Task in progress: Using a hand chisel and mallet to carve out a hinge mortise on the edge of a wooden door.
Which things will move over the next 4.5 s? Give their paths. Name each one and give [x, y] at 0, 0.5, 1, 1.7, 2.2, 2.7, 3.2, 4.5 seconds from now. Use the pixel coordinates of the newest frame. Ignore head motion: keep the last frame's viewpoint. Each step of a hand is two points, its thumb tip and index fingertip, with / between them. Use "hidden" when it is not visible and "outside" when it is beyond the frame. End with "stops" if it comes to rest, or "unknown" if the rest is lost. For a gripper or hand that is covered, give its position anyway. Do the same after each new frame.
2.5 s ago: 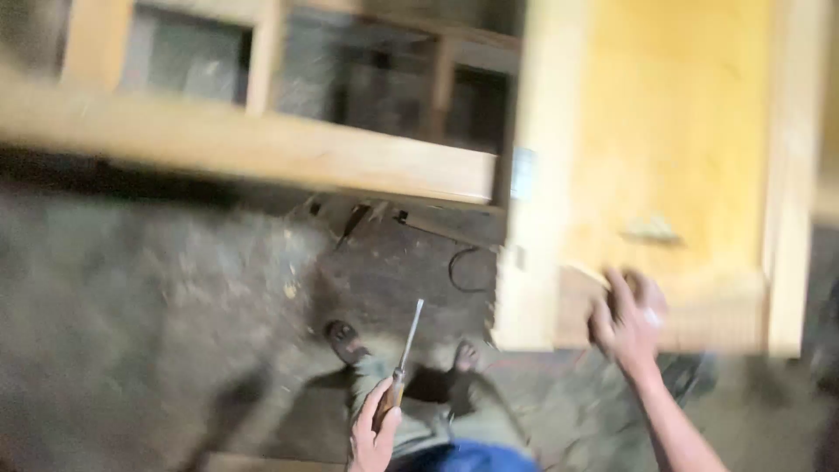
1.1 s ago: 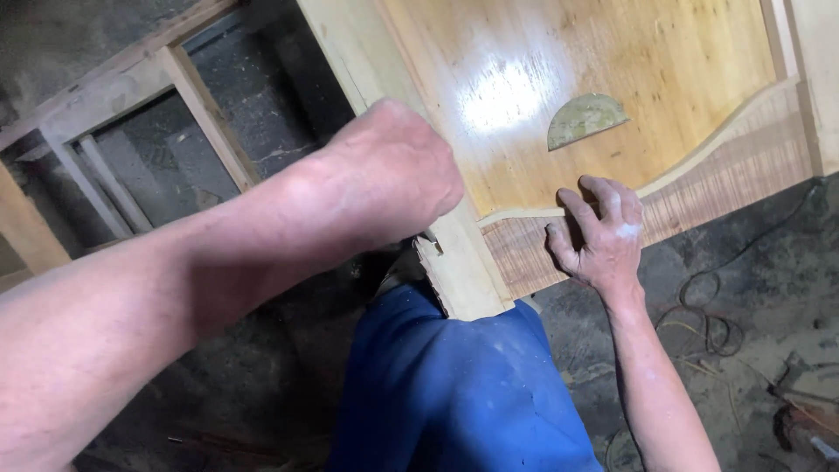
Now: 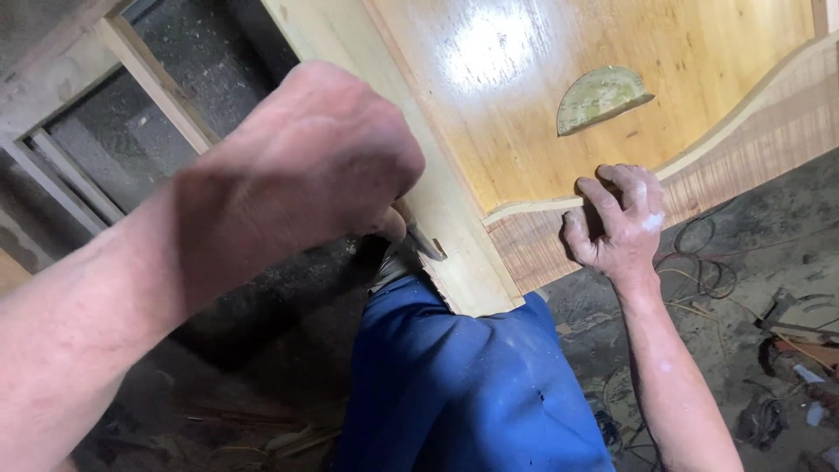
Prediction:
wood-handled chisel: [404, 212] [406, 223] hidden hidden [372, 305] [372, 329] [451, 356] [461, 350]
left hand: [393, 230]/[343, 189] [383, 219]/[320, 197] [367, 257]/[382, 299] [464, 313]/[452, 329] [351, 395]/[352, 368] [340, 408]/[333, 405] [521, 436]/[505, 449] [487, 394]/[502, 390]
right hand: [577, 204]/[584, 183] [574, 201]/[582, 181] [429, 284]/[425, 233] [347, 255]/[362, 250] [321, 318]/[338, 301] [324, 331]/[326, 310] [406, 369]/[439, 361] [437, 360]/[454, 351]

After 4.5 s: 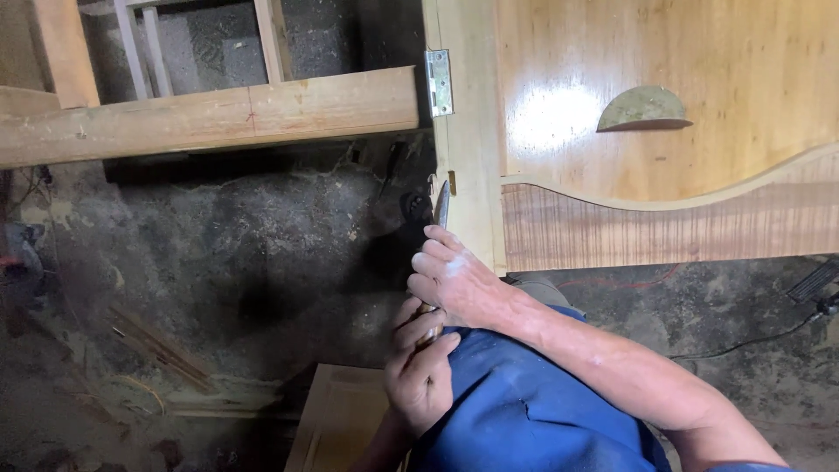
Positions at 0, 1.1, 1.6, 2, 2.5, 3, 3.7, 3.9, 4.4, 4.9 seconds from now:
wood-handled chisel: [434, 288] [388, 261] [409, 255] [431, 277] [434, 286] [438, 285] [442, 283] [420, 281] [406, 258] [394, 206]
left hand: [440, 340]/[456, 339] [346, 304]/[355, 301] [400, 296]/[405, 295] [439, 335]/[469, 330] [435, 351]/[459, 350] [448, 349]/[466, 352] [454, 337]/[477, 338] [423, 359]/[433, 349] [395, 316]/[404, 303] [349, 166]/[377, 162]
right hand: [408, 286]/[426, 293] [372, 288]/[376, 267] [384, 267]/[399, 266] [392, 273]/[416, 284] [405, 292]/[433, 296] [408, 295]/[433, 300] [416, 291]/[442, 290] [400, 281]/[421, 290] [388, 262]/[404, 266] [359, 197]/[382, 212]

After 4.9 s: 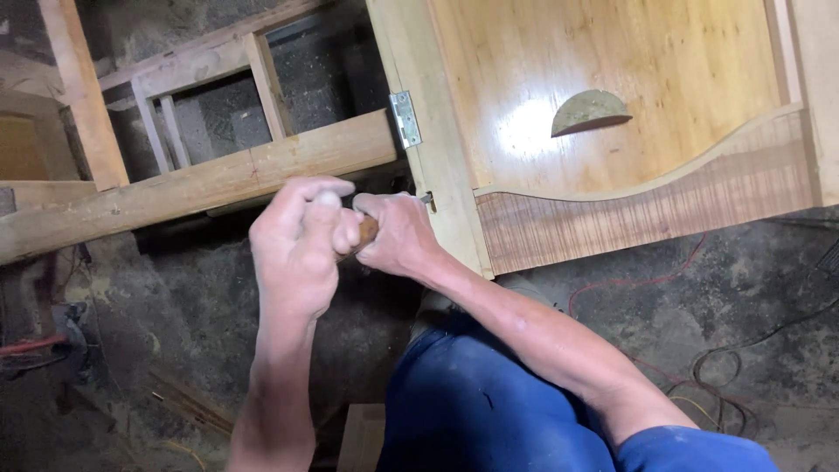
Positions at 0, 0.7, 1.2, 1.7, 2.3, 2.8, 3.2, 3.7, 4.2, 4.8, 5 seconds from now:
wood-handled chisel: [376, 226] [408, 246] [430, 261] [420, 296] [423, 315] [402, 283] [395, 243] [391, 257] [423, 286] stops
left hand: [328, 196]/[350, 189] [385, 95]/[366, 119] [441, 321]/[454, 319] [442, 371]/[427, 344] [430, 368]/[419, 337] [404, 329]/[397, 292] [381, 253]/[377, 231] [410, 294]/[401, 272] [440, 328]/[425, 299] [435, 338]/[420, 312] [432, 334]/[418, 308]
right hand: [350, 224]/[371, 235] [372, 182]/[410, 187] [396, 251]/[422, 268] [389, 304]/[410, 306] [401, 301]/[421, 316] [374, 273]/[405, 286] [365, 245]/[396, 250] [370, 256]/[396, 254] [389, 280]/[413, 284] stops

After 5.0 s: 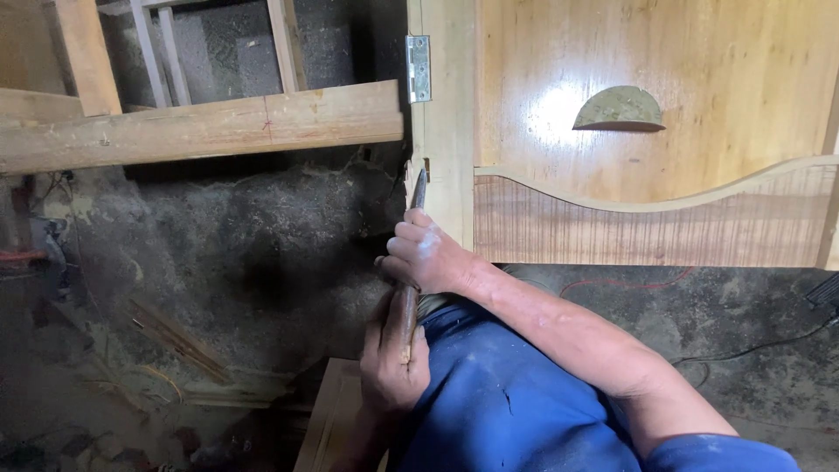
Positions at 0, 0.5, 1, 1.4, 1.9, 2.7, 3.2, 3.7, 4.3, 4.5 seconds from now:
wood-handled chisel: [410, 270] [403, 271] [396, 262] [398, 265] [399, 264] [386, 246] [395, 223] [405, 258] stops
left hand: [411, 321]/[403, 291] [406, 326]/[403, 291] [395, 311]/[397, 272] [395, 320]/[387, 287] [400, 324]/[384, 293] [373, 279]/[375, 257] [395, 233]/[389, 244] [397, 318]/[388, 284] [400, 323]/[385, 291] [400, 325]/[386, 290]
right hand: [374, 254]/[399, 265] [368, 266]/[397, 269] [364, 246]/[387, 254] [377, 249]/[395, 265] [372, 249]/[386, 262] [347, 227]/[378, 240] [361, 196]/[393, 221] [386, 253]/[397, 261] [379, 244]/[396, 263] [382, 243]/[396, 264]

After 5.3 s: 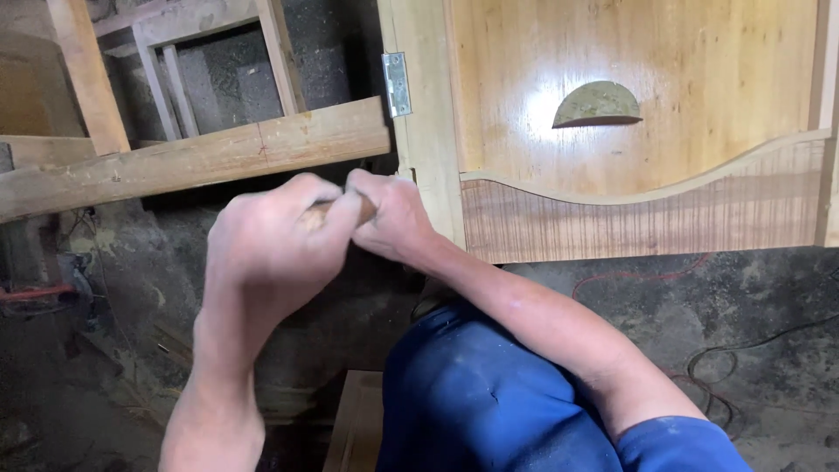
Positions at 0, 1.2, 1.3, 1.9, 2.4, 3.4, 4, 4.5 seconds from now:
wood-handled chisel: [367, 206] [394, 269] [391, 270] [385, 259] [402, 276] [389, 272] [403, 280] [417, 271]
left hand: [340, 222]/[326, 239] [391, 327]/[378, 293] [385, 323]/[372, 289] [381, 308]/[370, 266] [403, 332]/[384, 294] [386, 329]/[378, 278] [400, 344]/[394, 285] [423, 336]/[403, 295]
right hand: [348, 217]/[367, 215] [382, 254]/[393, 271] [382, 259]/[389, 270] [359, 251]/[384, 260] [389, 268]/[400, 277] [363, 279]/[382, 272] [380, 272]/[396, 283] [388, 280]/[414, 280]

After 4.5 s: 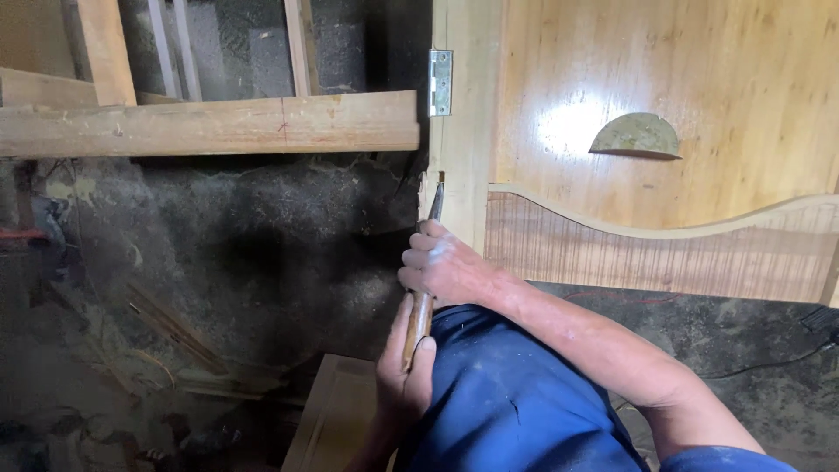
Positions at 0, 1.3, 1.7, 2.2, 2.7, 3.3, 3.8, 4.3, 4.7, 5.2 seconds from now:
wood-handled chisel: [426, 275] [393, 178] [418, 92] [455, 89] [449, 60] [439, 52] [445, 67] [444, 77] [425, 60] [432, 81]
left hand: [425, 342]/[408, 297] [449, 178]/[438, 156] [460, 2]/[456, 7] outside outside [490, 3]/[450, 33] outside outside outside outside
right hand: [396, 280]/[422, 284] [380, 194]/[372, 174] [396, 111]/[436, 129] [512, 206]/[507, 201] [509, 206]/[504, 201] [510, 199]/[504, 198] [511, 200]/[504, 199] [504, 197]/[500, 197] [472, 170]/[482, 147] [414, 121]/[446, 154]

